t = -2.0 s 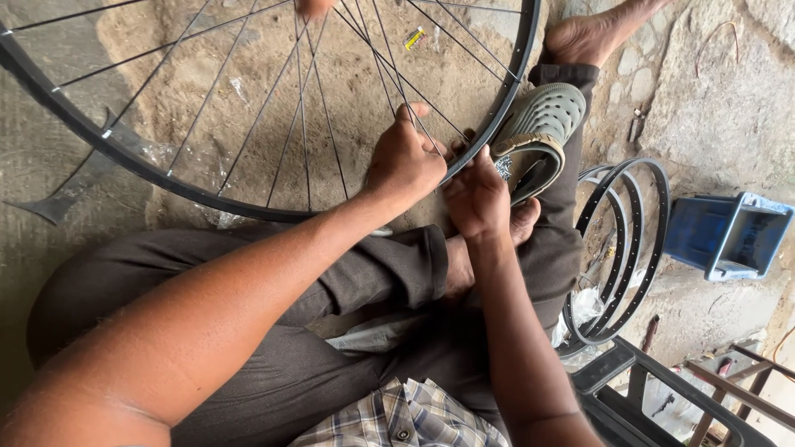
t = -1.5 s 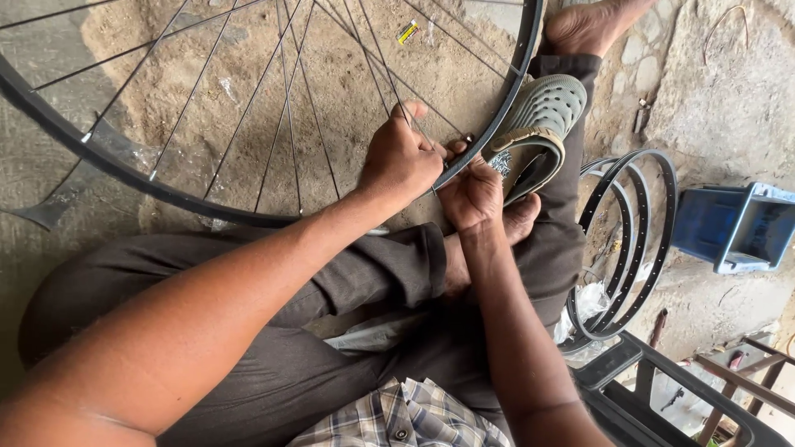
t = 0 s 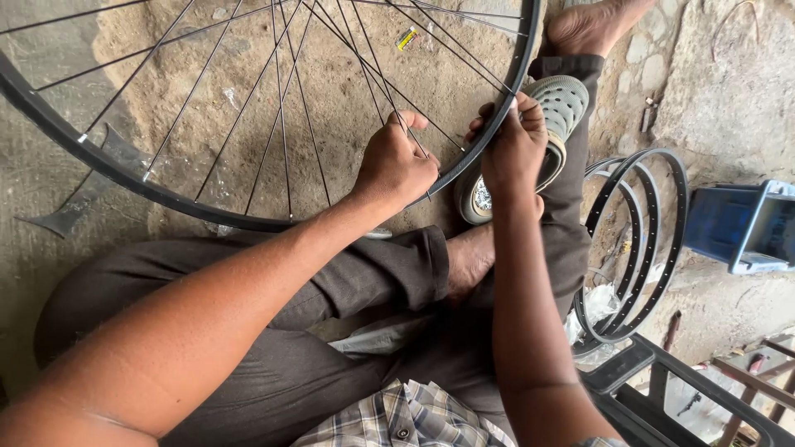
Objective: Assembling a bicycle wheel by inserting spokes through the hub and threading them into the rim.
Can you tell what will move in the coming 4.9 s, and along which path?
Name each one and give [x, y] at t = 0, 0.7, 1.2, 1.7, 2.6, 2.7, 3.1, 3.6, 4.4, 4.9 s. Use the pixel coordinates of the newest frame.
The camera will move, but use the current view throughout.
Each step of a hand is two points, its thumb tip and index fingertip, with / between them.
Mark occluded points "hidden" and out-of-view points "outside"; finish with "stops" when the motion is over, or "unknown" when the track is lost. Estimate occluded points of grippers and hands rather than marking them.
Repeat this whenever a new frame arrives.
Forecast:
black spoked bicycle wheel: [280, 87] [279, 95] [279, 97] [278, 99] [272, 89] [268, 90] [272, 86] [277, 78] [280, 60] [283, 76]
left hand: [426, 158]/[417, 123] [419, 164]/[419, 127] [417, 161]/[417, 126] [419, 160]/[419, 126] [424, 163]/[414, 138] [419, 164]/[413, 139] [419, 163]/[410, 140] [424, 168]/[413, 142] [439, 172]/[415, 145] [440, 175]/[418, 150]
right hand: [515, 96]/[507, 99] [516, 93]/[509, 92] [514, 93]/[507, 91] [504, 102]/[505, 96] outside outside [521, 2]/outside outside [520, 196]/[519, 188] [504, 191]/[508, 180]

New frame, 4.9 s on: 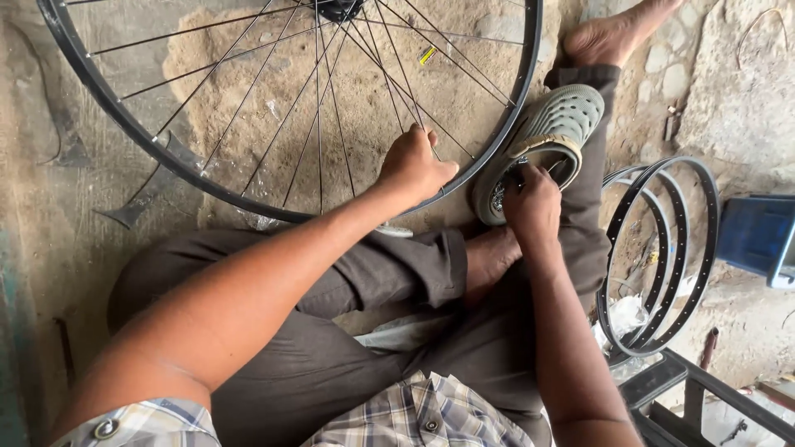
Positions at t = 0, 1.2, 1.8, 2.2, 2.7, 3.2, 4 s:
black spoked bicycle wheel: [304, 79] [296, 89] [291, 84] [290, 80] stops
left hand: [449, 165]/[428, 143] [422, 148]/[413, 147] [426, 141]/[419, 146] [430, 154]/[426, 154] [418, 187]/[409, 188] [433, 165]/[430, 168] [442, 165]/[421, 173]
right hand: [512, 180]/[516, 170] [428, 233]/[422, 227] [440, 186]/[450, 185] [440, 187]/[448, 186] [434, 187]/[436, 180] stops

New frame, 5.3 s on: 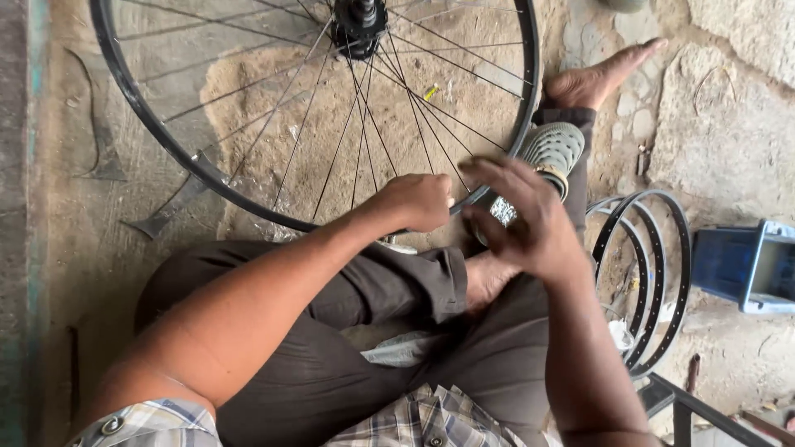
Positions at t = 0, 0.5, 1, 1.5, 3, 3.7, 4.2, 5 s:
black spoked bicycle wheel: [329, 84] [321, 79] [342, 85] [337, 73] [316, 80] [318, 76] [330, 95] [318, 113]
left hand: [442, 203]/[436, 199] [423, 210]/[416, 207] [415, 123]/[408, 134] [402, 103]/[401, 107] [397, 115]/[394, 123] [439, 176]/[441, 175] [433, 183]/[440, 180] [451, 187]/[448, 186]
right hand: [468, 208]/[473, 163] [489, 184]/[483, 154] [382, 246]/[396, 222] [438, 128]/[442, 134] [407, 176]/[416, 179] [507, 227]/[501, 224] [506, 201]/[512, 196] [462, 217]/[464, 208]

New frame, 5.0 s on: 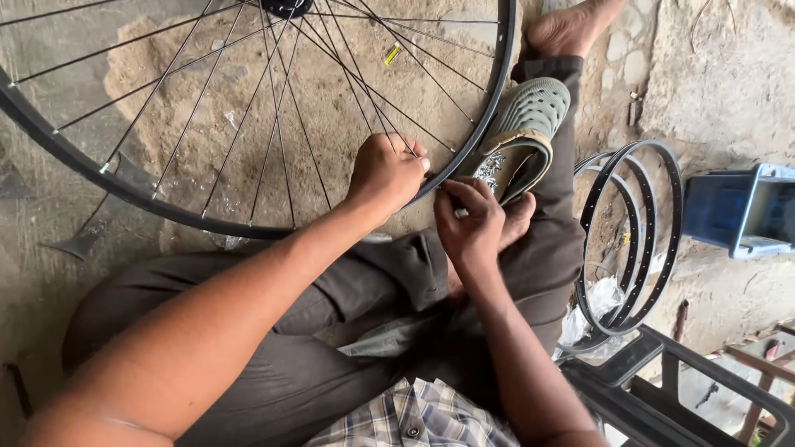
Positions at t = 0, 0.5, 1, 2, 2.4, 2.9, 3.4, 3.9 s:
black spoked bicycle wheel: [261, 87] [260, 83] [258, 81] [361, 38] [346, 32] [336, 20] [327, 17] [324, 15]
left hand: [426, 162]/[422, 160] [427, 163]/[423, 162] [419, 163]/[418, 158] [418, 171]/[414, 159] [424, 176]/[411, 157] [422, 174]/[406, 156] [418, 172]/[400, 156] [420, 170]/[401, 153]
right hand: [439, 196]/[442, 185] [432, 193]/[432, 191] [437, 190]/[435, 185] [429, 193]/[427, 188] [431, 196]/[430, 192] [494, 190]/[501, 180] [473, 193]/[477, 184] [448, 206]/[451, 190]

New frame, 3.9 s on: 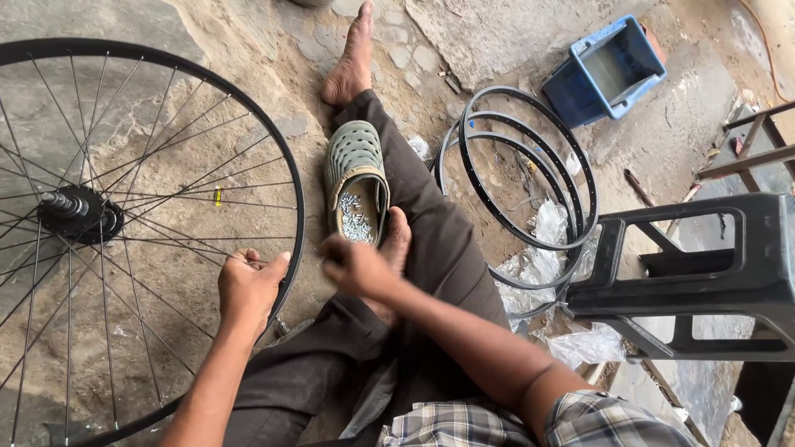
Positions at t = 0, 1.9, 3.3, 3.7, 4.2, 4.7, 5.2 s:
black spoked bicycle wheel: [114, 226] [251, 231] [216, 201] [187, 207] [110, 214] [78, 241] [88, 256]
left hand: [286, 257]/[262, 256] [224, 253]/[221, 246] [284, 252]/[279, 257] [288, 252]/[281, 265] [287, 251]/[282, 259] [284, 246]/[283, 255] [282, 249]/[282, 263]
right hand: [327, 265]/[322, 251] [295, 269]/[291, 257] [302, 269]/[303, 260] [304, 274]/[302, 266] [301, 269]/[301, 264] [305, 255]/[307, 253] [311, 233]/[310, 233]

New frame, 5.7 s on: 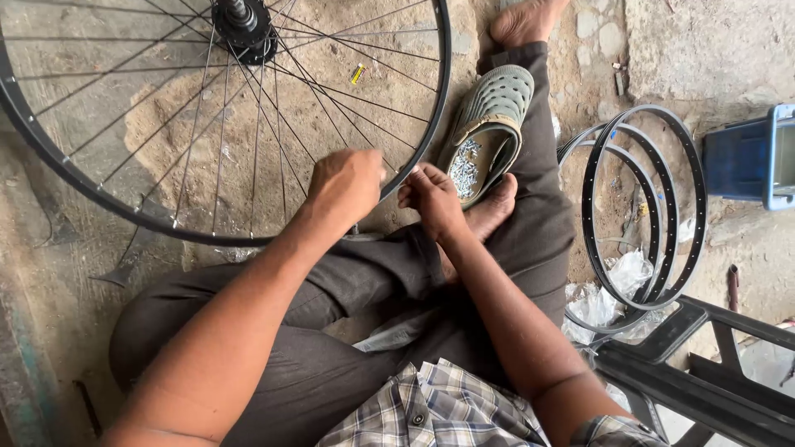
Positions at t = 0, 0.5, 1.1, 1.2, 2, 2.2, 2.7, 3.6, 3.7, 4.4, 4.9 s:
black spoked bicycle wheel: [234, 84] [236, 92] [233, 104] [229, 106] [233, 116] [231, 120] [238, 123] stops
left hand: [382, 173]/[372, 179] [344, 209]/[341, 216] [387, 171]/[390, 145] [381, 183]/[383, 159] [376, 207]/[370, 188] [359, 207]/[359, 192] [372, 197]/[369, 195] [383, 180]/[384, 156] [381, 181]/[385, 153] [382, 182]/[379, 160] [366, 209]/[367, 206]
right hand: [414, 166]/[407, 174] [414, 172]/[403, 156] [390, 199]/[382, 190] [397, 190]/[389, 175] [392, 181]/[387, 177] [398, 174]/[391, 160] [417, 154]/[400, 141] [415, 150]/[411, 146] [414, 150]/[411, 148] [406, 155]/[405, 152] [418, 146]/[402, 137]

